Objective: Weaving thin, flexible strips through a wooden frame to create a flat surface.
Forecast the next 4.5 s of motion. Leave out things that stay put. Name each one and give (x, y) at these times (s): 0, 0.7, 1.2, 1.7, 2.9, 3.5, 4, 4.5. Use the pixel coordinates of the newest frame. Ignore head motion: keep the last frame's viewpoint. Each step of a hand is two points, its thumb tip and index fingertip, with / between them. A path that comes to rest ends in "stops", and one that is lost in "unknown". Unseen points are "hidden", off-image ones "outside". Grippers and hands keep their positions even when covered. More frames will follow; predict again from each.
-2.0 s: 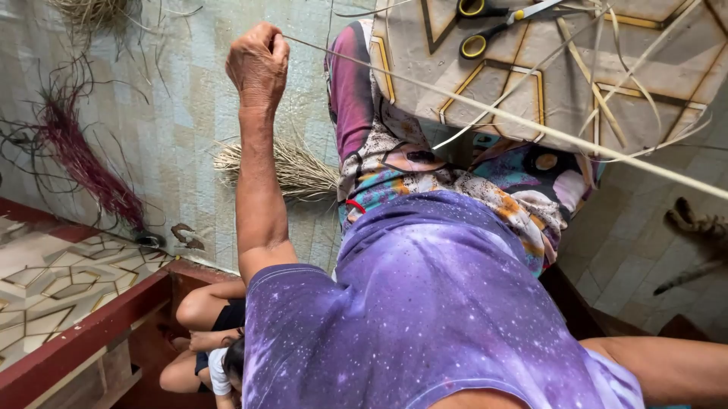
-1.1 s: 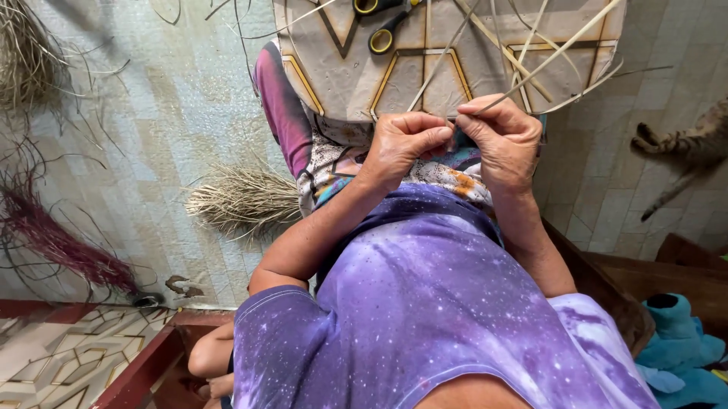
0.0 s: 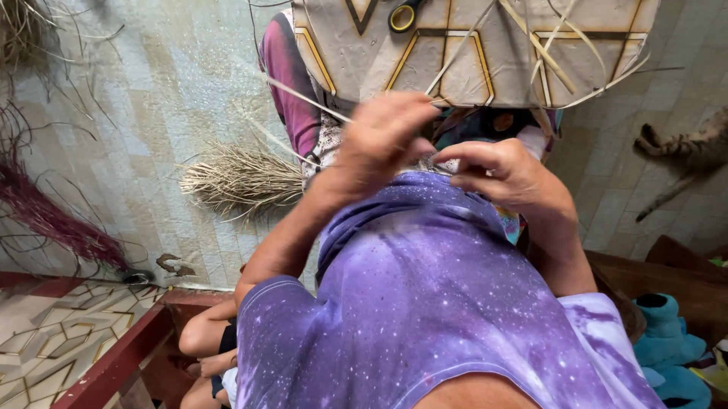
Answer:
long pale straw strip: (313, 102) (362, 82) (377, 74) (349, 62) (311, 167) (321, 152) (314, 65) (369, 111)
curved pale straw strip: (457, 51) (457, 51) (457, 51) (468, 11) hidden hidden hidden (427, 81)
left hand: (426, 141)/(420, 108) (361, 91)/(361, 102) (377, 84)/(377, 88) (349, 79)/(354, 71) (393, 147)/(367, 138) (366, 119)/(362, 123) (347, 74)/(346, 55) (389, 113)/(378, 117)
right hand: (452, 182)/(441, 158) (482, 110)/(481, 108) unknown

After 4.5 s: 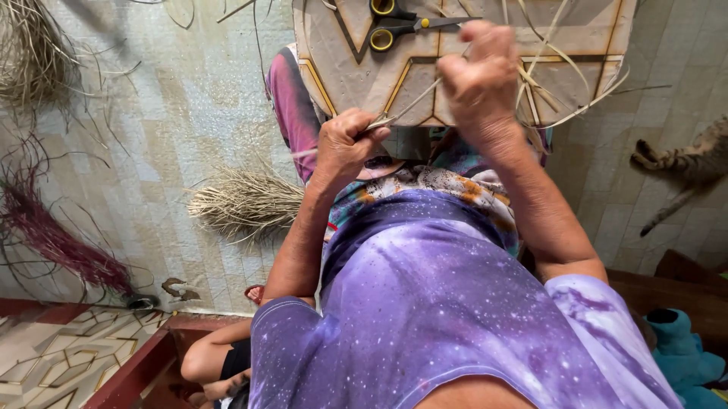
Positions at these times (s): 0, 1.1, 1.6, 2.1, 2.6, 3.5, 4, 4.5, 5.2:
long pale straw strip: (370, 127) (331, 16) (436, 116) (446, 146) (392, 120) (394, 54) outside hidden hidden
curved pale straw strip: (421, 97) (334, 14) (432, 123) (446, 148) (393, 99) (396, 51) outside hidden hidden
thin pale straw strip: hidden hidden (437, 149) (453, 147) (392, 110) (400, 50) outside hidden hidden
left hand: (389, 129)/(378, 133) (340, 36)/(357, 37) (438, 128)/(456, 133) (449, 155)/(445, 167) (343, 97)/(333, 55) (384, 63)/(377, 59) outside unknown

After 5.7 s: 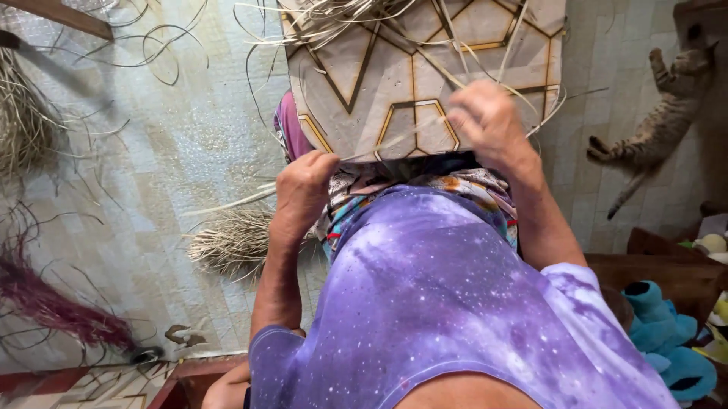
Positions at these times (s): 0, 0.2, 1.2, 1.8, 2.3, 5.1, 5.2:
narrow dried straw strip: (364, 152) (340, 125) (358, 87) (358, 99) stops
long split straw strip: hidden hidden (458, 7) (458, 23) (607, 121) (414, 185) (449, 157)
left hand: (331, 168)/(337, 168) (302, 160)/(302, 159) (395, 67)/(397, 40) (380, 129)/(381, 116) (399, 121)/(400, 113) (360, 81)/(343, 70) (442, 162)/(438, 156)
right hand: (450, 112)/(453, 105) (460, 94)/(505, 33) (536, 57)/(541, 28) (463, 37)/(465, 37) outside (463, 196)/(456, 196) (453, 168)/(452, 148)

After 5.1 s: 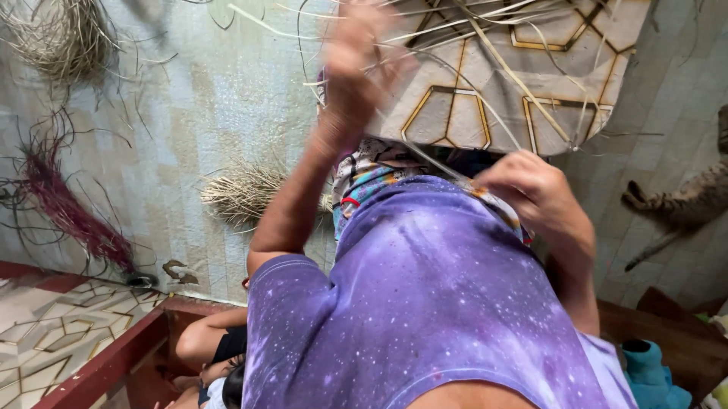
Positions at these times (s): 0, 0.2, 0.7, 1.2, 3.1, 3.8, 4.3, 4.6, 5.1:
long split straw strip: (438, 162) (480, 147) (485, 131) (477, 132) (523, 121) (503, 141) (518, 120) (517, 131) (432, 102)
left hand: (410, 43)/(397, 24) (472, 151)/(470, 144) (481, 135)/(477, 136) (463, 118)/(464, 120) (375, 101)/(376, 82) (495, 144)/(495, 136) (510, 146)/(511, 137) (481, 117)/(480, 124) (224, 31)/(230, 44)
right hand: (484, 188)/(477, 187) (481, 160)/(486, 139) (485, 131)/(487, 128) (486, 142)/(489, 145) unknown

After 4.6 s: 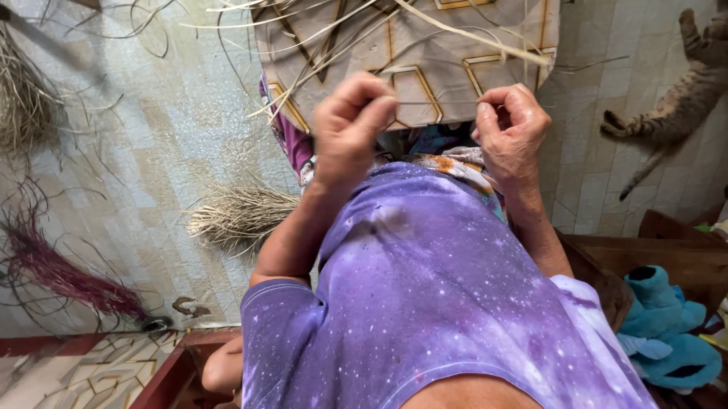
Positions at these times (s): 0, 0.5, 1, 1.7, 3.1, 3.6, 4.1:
long split straw strip: (438, 102) (344, 93) (488, 119) (491, 86) (425, 128) (389, 182) (423, 136)
left hand: (392, 98)/(393, 105) (88, 77)/(101, 88) unknown
right hand: (485, 102)/(480, 105) (578, 107)/(569, 110) (630, 116)/(622, 123) (467, 134)/(469, 134) (622, 239)/(605, 233) (523, 205)/(510, 199) (433, 141)/(432, 138)

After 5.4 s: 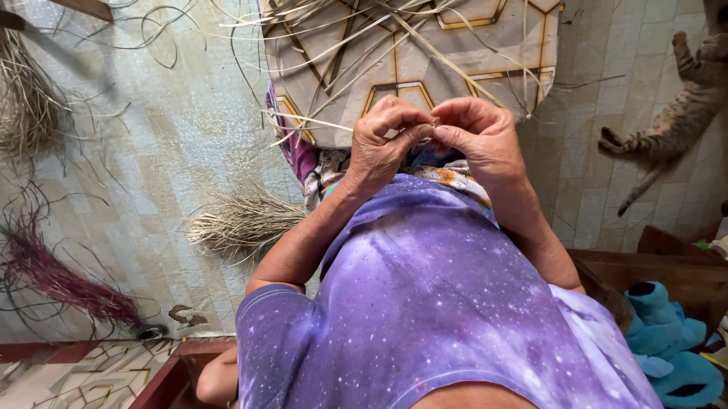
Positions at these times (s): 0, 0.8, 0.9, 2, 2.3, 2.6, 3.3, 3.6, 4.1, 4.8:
long split straw strip: (432, 123) (382, 109) (342, 96) (371, 103) (433, 110) (392, 112) (378, 114) (373, 112) (382, 149) (437, 142)
left hand: (434, 127)/(433, 120) (322, 68)/(324, 66) (196, 61)/(203, 50) (412, 109)/(408, 108) (414, 125)/(424, 117) (360, 60)/(373, 69) (301, 33)/(303, 36) (290, 21)/(286, 21) (315, 67)/(255, 37) (428, 151)/(431, 147)
right hand: (432, 133)/(437, 115) (432, 137)/(425, 138) (456, 141)/(451, 145) (465, 124)/(464, 99) (412, 144)/(413, 147) (421, 172)/(426, 176) (455, 209)/(451, 209) (443, 199)/(443, 196) (432, 188)/(436, 192) (462, 160)/(468, 109)

